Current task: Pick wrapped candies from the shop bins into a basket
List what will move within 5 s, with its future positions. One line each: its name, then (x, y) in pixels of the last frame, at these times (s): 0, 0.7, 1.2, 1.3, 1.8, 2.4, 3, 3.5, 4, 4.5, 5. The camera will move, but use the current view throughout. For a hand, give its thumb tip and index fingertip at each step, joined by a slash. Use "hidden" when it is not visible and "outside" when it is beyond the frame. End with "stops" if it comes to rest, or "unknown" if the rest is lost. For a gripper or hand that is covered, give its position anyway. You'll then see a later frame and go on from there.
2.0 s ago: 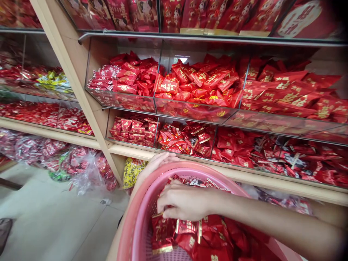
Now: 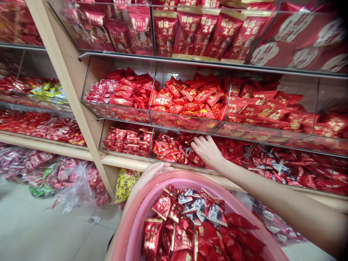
pink plastic basket: (197, 226) (197, 221) (197, 225) (198, 227) (195, 224) (194, 224) (194, 225) (194, 241) (195, 233) (195, 226) (192, 222)
red candy with gold edges: hidden hidden hidden hidden hidden hidden (192, 153) (183, 228) hidden hidden hidden
right hand: (196, 145)/(194, 146) (191, 152)/(191, 156) (164, 242)/(164, 247) (163, 255)/(162, 259) (152, 245)/(155, 246) (195, 153)/(195, 151) (196, 154)/(195, 148) (191, 237)/(183, 215) (174, 248)/(171, 231) (176, 245)/(175, 239) (192, 200)/(190, 197)

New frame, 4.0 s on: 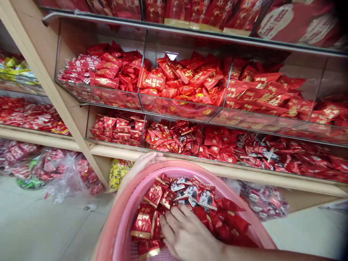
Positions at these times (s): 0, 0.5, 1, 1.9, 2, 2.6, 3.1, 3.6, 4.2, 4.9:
pink plastic basket: (186, 220) (186, 213) (184, 210) (189, 219) (189, 223) (190, 226) (191, 224) (191, 230) (192, 223) (191, 219)
right hand: (166, 234)/(162, 219) (167, 232)/(166, 226) (184, 189)/(182, 187) (187, 137)/(181, 126) (188, 135)/(183, 128) (191, 135)/(182, 125) (190, 130)/(179, 123) (203, 140)/(196, 136) (201, 166)/(197, 168) (201, 179)/(191, 171)

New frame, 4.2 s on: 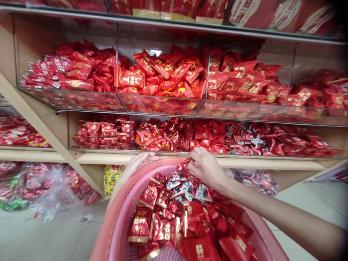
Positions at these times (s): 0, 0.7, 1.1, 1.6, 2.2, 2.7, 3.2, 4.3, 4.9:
pink plastic basket: (188, 219) (186, 215) (185, 209) (184, 209) (182, 201) (184, 209) (183, 229) (180, 213) (180, 207)
red candy with gold edges: hidden hidden hidden hidden hidden (171, 144) (158, 225) hidden hidden
right hand: (192, 161)/(189, 164) (194, 174)/(183, 168) (185, 178)/(174, 170) (174, 170)/(168, 158) (178, 139)/(179, 142) (179, 142)/(183, 146) (165, 210)/(170, 218) (147, 197)/(145, 198) (164, 137)/(169, 135)

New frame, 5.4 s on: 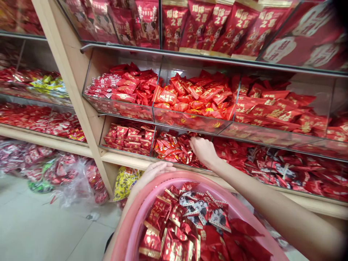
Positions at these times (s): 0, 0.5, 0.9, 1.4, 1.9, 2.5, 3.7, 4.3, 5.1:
pink plastic basket: (196, 225) (200, 233) (201, 231) (199, 230) (197, 235) (199, 240) (199, 233) (206, 244) (206, 245)
red candy with gold edges: hidden (180, 175) (172, 182) (173, 182) (175, 185) (196, 201) (210, 223) (204, 226) (189, 209)
left hand: (167, 164)/(171, 165) (166, 165)/(173, 167) (167, 169)/(165, 172) (168, 169)/(165, 171) (168, 169)/(167, 172) (167, 168)/(170, 169) (167, 166)/(169, 169) (166, 167)/(169, 172) (166, 166)/(169, 172)
right hand: (191, 142)/(192, 144) (185, 170)/(190, 179) (178, 175)/(181, 183) (179, 173)/(184, 184) (182, 176)/(188, 187) (205, 193)/(209, 206) (219, 214)/(224, 229) (215, 215)/(217, 228) (201, 200)/(200, 208)

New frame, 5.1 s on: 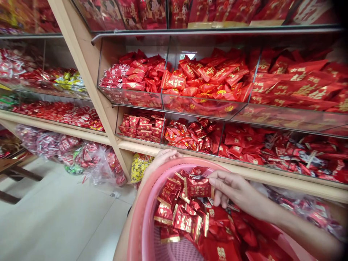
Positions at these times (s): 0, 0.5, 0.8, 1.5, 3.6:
pink plastic basket: (215, 218) (216, 229) (219, 234) (214, 231) hidden
red candy with gold edges: (198, 187) (207, 203) (205, 219) (197, 213) hidden
right hand: (210, 180)/(210, 188) (210, 185)/(218, 196) (208, 202)/(217, 209) (205, 208)/(204, 204) (188, 132)/(184, 130)

